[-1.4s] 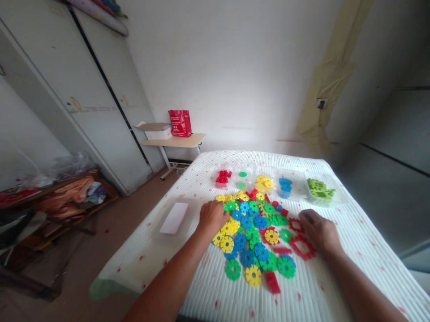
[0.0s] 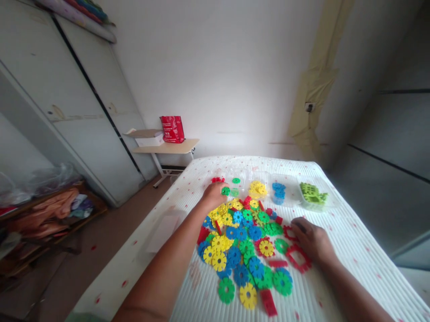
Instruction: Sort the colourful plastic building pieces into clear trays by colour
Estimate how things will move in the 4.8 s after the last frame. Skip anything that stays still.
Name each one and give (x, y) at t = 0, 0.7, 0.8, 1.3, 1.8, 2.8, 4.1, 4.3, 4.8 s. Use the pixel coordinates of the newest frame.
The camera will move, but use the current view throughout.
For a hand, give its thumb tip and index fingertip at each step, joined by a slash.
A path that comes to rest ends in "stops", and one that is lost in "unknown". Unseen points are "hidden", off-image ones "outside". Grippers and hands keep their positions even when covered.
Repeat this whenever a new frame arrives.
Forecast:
green snowflake disc: (226, 191) (237, 181) stops
small light blue gear: (237, 217) (237, 217) (237, 217) (237, 217) hidden hidden hidden hidden (250, 214)
left hand: (224, 197)/(230, 187) (224, 191)/(229, 186) (223, 198)/(229, 193) (227, 216)/(229, 212) (235, 216)/(237, 218) (212, 225)/(216, 224) stops
right hand: (292, 225)/(291, 229) (292, 225)/(291, 228) (292, 225)/(292, 228) (293, 225)/(292, 228) (294, 224)/(292, 228) (237, 222)/(235, 212) (242, 237)/(237, 228) (240, 239)/(236, 232) (251, 221)/(248, 213)

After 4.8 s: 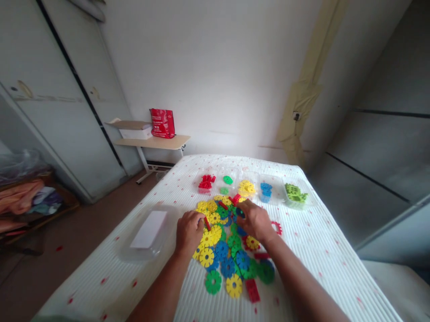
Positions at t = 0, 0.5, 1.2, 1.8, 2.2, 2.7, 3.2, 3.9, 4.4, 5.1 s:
small light blue gear: (240, 211) (275, 196) stops
left hand: (201, 220)/(206, 219) (200, 220)/(205, 219) (199, 220)/(205, 219) (210, 234)/(214, 236) (214, 302)/(214, 285) (215, 293)/(218, 277) (268, 282)/(268, 269) (264, 274)/(265, 266) (263, 278)/(268, 276) (263, 277)/(268, 271)
right hand: (241, 217)/(238, 210) (276, 196)/(274, 196) (281, 218)/(278, 218) stops

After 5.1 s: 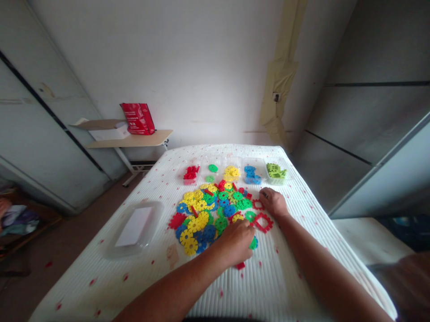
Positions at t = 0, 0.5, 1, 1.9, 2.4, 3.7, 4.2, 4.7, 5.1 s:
green snowflake disc: (253, 242) (251, 240) (253, 213) hidden hidden (212, 171) hidden hidden hidden
green snowflake disc: (250, 216) (250, 216) (252, 216) (255, 216) (254, 218) (211, 171) hidden hidden hidden
left hand: (247, 248)/(251, 242) (247, 249)/(253, 240) (249, 216)/(253, 212) (250, 218)/(255, 218) (249, 220)/(254, 219) (205, 173)/(210, 167) (178, 212)/(183, 207) (182, 212)/(184, 206) (182, 212)/(185, 207)
right hand: (262, 194)/(259, 196) (262, 194)/(259, 196) (262, 194)/(260, 196) (262, 194)/(259, 196) (262, 194)/(259, 196) (261, 195)/(259, 197) (252, 200)/(248, 198) (249, 209)/(242, 199) (242, 202)/(242, 197)

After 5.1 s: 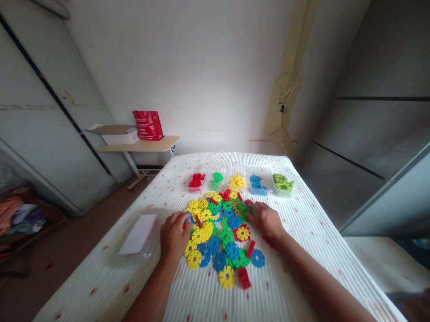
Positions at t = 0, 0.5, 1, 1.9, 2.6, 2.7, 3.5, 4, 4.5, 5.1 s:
blue snowflake disc: (235, 222) (235, 222) (235, 222) (235, 222) (235, 222) (235, 222) (235, 222) (235, 222) (235, 222) (238, 235)
right hand: (249, 214)/(248, 208) (249, 216)/(250, 212) (246, 221)/(244, 214) (246, 222)/(244, 214) (246, 221)/(244, 212) (243, 219)/(242, 212) (237, 221)/(237, 214) (243, 220)/(238, 208) (252, 224)/(246, 220) (244, 239)/(233, 229)

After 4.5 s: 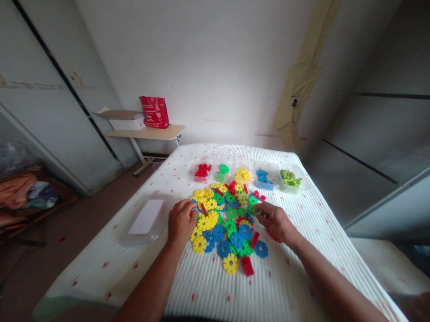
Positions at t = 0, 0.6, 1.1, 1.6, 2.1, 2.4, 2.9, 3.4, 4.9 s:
blue snowflake disc: (261, 249) (261, 249) (261, 249) (261, 249) (261, 249) (261, 249) (261, 249) (260, 250) (263, 178)
blue snowflake disc: (245, 232) (244, 226) (246, 221) (245, 229) (250, 222) (246, 226) (265, 220) (259, 247) (263, 177)
left hand: (194, 210)/(197, 206) (194, 210)/(197, 207) (195, 210)/(198, 207) (195, 209)/(198, 207) (194, 210)/(197, 207) (194, 210)/(197, 208) (193, 210)/(197, 208) (195, 210)/(197, 208) (204, 211)/(208, 210)
right hand: (257, 216)/(252, 212) (249, 230)/(238, 219) (247, 225)/(239, 217) (247, 236)/(239, 227) (253, 228)/(247, 219) (245, 232)/(243, 226) (261, 228)/(259, 217) (262, 255)/(256, 245) (281, 206)/(278, 206)

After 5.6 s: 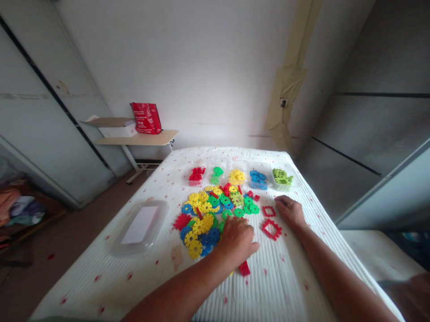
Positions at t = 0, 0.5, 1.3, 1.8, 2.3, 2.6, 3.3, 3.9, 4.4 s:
large red square frame: (271, 229) (273, 230) (218, 189) (195, 171) stops
left hand: (256, 243)/(250, 239) (267, 226)/(267, 229) (235, 202)/(237, 206) (194, 170)/(195, 169) (187, 186)/(195, 184) (185, 209)/(192, 206) (185, 211)/(192, 208) stops

